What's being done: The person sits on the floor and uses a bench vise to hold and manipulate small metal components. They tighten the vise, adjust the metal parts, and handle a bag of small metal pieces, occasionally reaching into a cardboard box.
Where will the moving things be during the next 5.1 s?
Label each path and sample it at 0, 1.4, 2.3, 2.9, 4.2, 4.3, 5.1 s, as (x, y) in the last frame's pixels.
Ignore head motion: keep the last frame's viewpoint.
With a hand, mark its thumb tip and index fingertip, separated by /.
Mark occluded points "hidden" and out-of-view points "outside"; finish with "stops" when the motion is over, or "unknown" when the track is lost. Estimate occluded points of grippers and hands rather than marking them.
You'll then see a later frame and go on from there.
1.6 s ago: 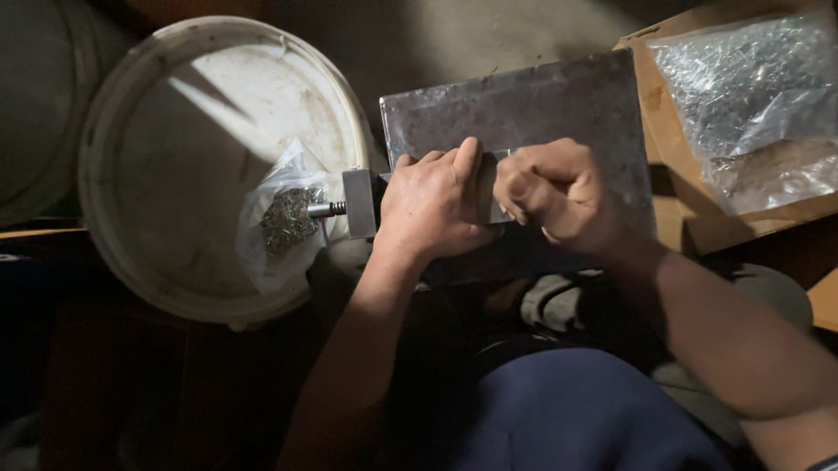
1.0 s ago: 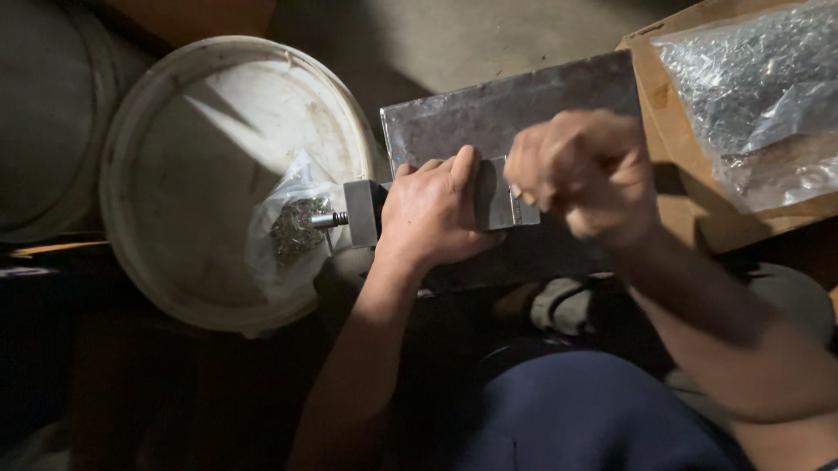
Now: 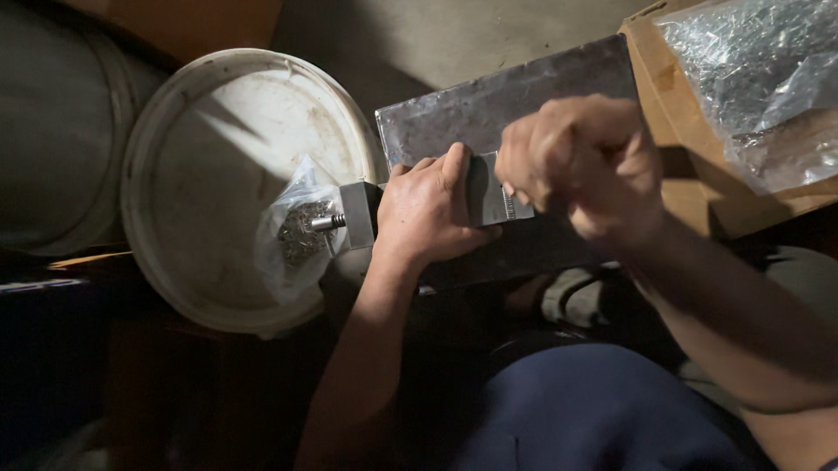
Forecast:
brass bar: hidden (513, 146) (512, 153) (535, 121) (593, 84) (591, 86) (531, 119)
left hand: (492, 230)/(464, 163) (494, 229)/(460, 165) (490, 235)/(458, 164) (508, 233)/(457, 170) (463, 141)/(456, 167) (463, 141)/(456, 167) (460, 134)/(460, 164)
right hand: (556, 160)/(566, 199) (556, 86)/(557, 148) (520, 103)/(532, 148) (579, 33)/(550, 92) (624, 42)/(603, 42) (624, 46)/(600, 45) (525, 121)/(555, 86)

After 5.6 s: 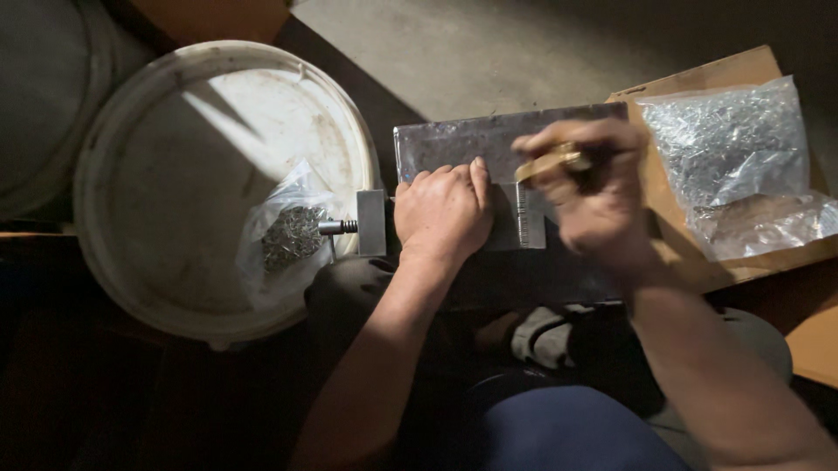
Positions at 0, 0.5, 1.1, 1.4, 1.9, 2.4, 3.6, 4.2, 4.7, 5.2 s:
brass bar: (551, 165) (543, 190) (553, 202) (479, 130) (465, 181) stops
steel bench vise: (449, 220) (446, 218) (450, 217) (453, 203) (439, 188) (438, 187) (423, 194) (421, 202) (421, 202) (436, 200)
left hand: (477, 163)/(469, 189) (479, 162)/(468, 189) (476, 165)/(466, 191) (486, 162)/(471, 169) (329, 161)/(333, 158) (316, 156)/(322, 151) (340, 148)/(344, 153) (326, 227)/(327, 209) (332, 223)/(312, 201) (344, 240)/(327, 228)
right hand: (536, 174)/(568, 138) (531, 199)/(553, 163) (534, 206)/(540, 177) (479, 146)/(465, 120) (448, 225)/(450, 153) (450, 226)/(449, 160) (449, 236)/(450, 178) (445, 241)/(451, 178) (446, 238)/(450, 180) (464, 259)/(461, 164)

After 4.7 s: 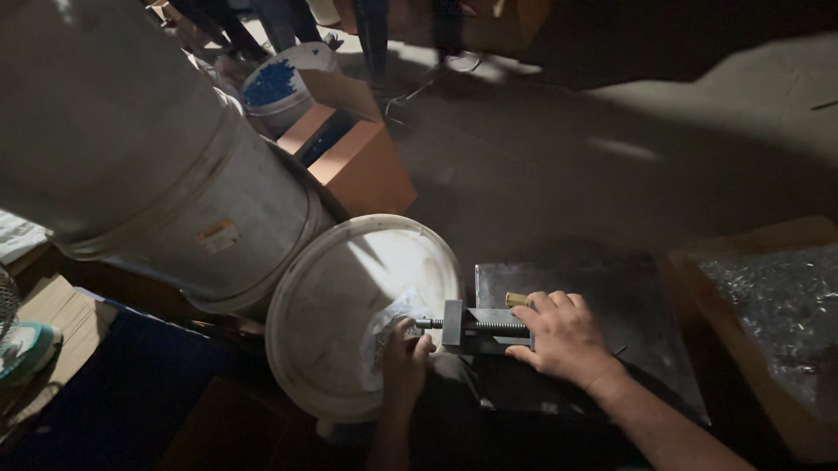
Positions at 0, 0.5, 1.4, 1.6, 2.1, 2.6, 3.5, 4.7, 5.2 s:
bunch of small metal pins: (560, 333) (560, 333) (560, 333) (560, 333) (560, 333) (560, 333) (557, 385) (553, 388) hidden
left hand: (426, 337)/(414, 320) (433, 351)/(422, 340) (518, 403)/(525, 397) (532, 415)/(534, 405) (459, 382)/(466, 383) (551, 367)/(577, 370) (566, 378)/(587, 380) (558, 390)/(569, 397) (383, 355)/(386, 353)
right hand: (510, 354)/(515, 309) (523, 371)/(519, 294) (566, 375)/(567, 291) (568, 376)/(561, 293) (564, 372)/(566, 305) (560, 374)/(562, 311) (632, 429)/(632, 394) (631, 427)/(636, 407) (661, 421)/(670, 412)

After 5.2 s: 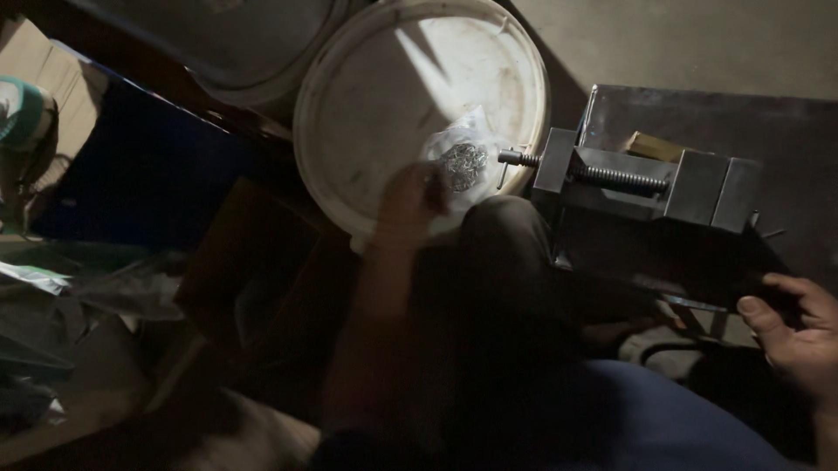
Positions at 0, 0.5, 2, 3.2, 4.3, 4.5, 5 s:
steel bench vise: (642, 183) (642, 183) (623, 194) (658, 180) (643, 188) (629, 188) (645, 186)
left hand: (444, 182)/(447, 181) (439, 151)/(436, 157) (473, 188)/(465, 183) (460, 185)/(474, 167) (470, 146)/(492, 146) (457, 164)/(468, 170) (462, 162)/(469, 169)
right hand: (744, 303)/(757, 296) (737, 304)/(750, 292) (703, 304)/(715, 293) (748, 238)/(774, 240) (762, 255)/(767, 249) (763, 257)/(764, 249) (756, 249)/(766, 249)

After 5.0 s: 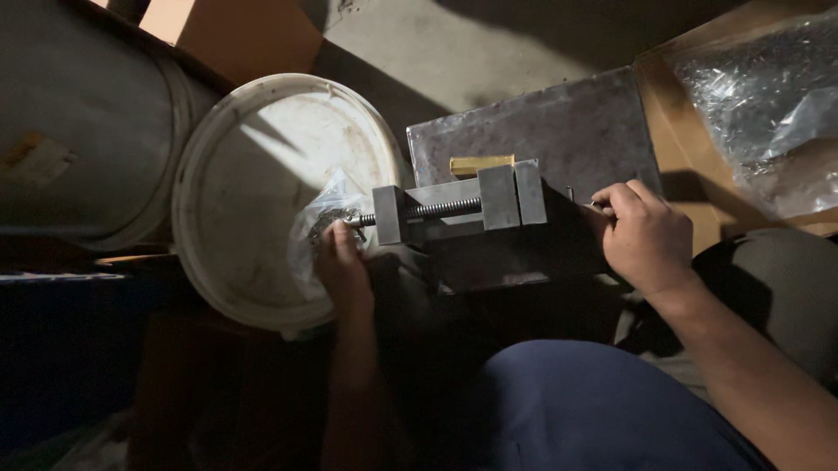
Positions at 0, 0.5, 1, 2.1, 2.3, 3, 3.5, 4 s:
steel bench vise: (457, 207) (457, 207) (457, 206) (460, 203) (460, 202) (468, 192) (453, 202) (457, 203)
left hand: (334, 225)/(348, 226) (334, 222)/(333, 213) (360, 239)/(351, 222) (357, 225)/(355, 208) (354, 224)/(354, 208) (360, 221)/(358, 208) (341, 234)/(340, 221) (347, 235)/(336, 224)
right hand: (592, 206)/(600, 203) (591, 208)/(600, 203) (589, 207)/(600, 203) (585, 208)/(600, 204) (586, 208)/(598, 203) (594, 207)/(597, 196) (612, 209)/(611, 202) (610, 208)/(611, 208)

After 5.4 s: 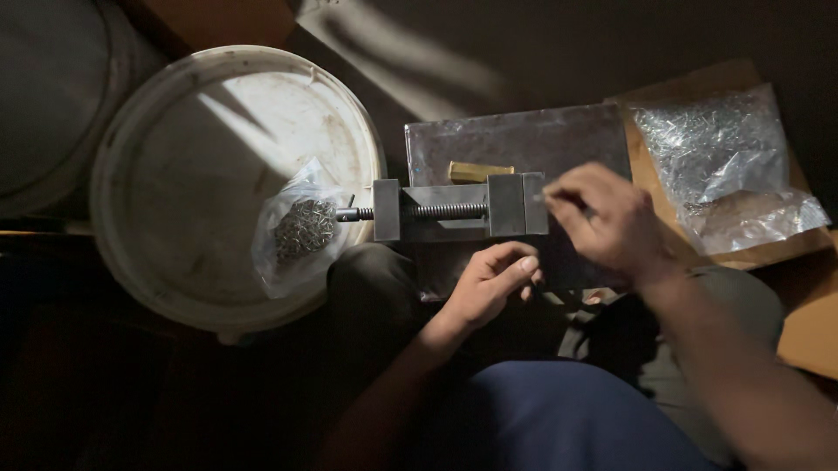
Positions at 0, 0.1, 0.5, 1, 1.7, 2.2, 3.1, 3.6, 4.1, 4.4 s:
small metal pin: (541, 196) (533, 182) (521, 185) (524, 192) stops
small metal pin: (559, 212) (559, 212) (559, 212) (559, 212) hidden hidden (555, 211) (551, 234) (547, 262) (542, 270)
left hand: (530, 263)/(542, 265) (532, 265)/(541, 264) (531, 262)/(543, 257) (527, 264)/(536, 263) (526, 264)/(535, 263) (526, 264)/(535, 262) (525, 265)/(534, 262) (515, 263)/(523, 261) (530, 262)/(532, 274) (532, 263)/(539, 276)
right hand: (550, 201)/(554, 194) (541, 188)/(545, 176) (529, 192)/(527, 180) (576, 205)/(575, 195) (560, 217)/(563, 205) (579, 218)/(580, 207) (562, 207)/(561, 207) (556, 209)/(548, 208) (551, 264)/(561, 259) (546, 273)/(556, 262)

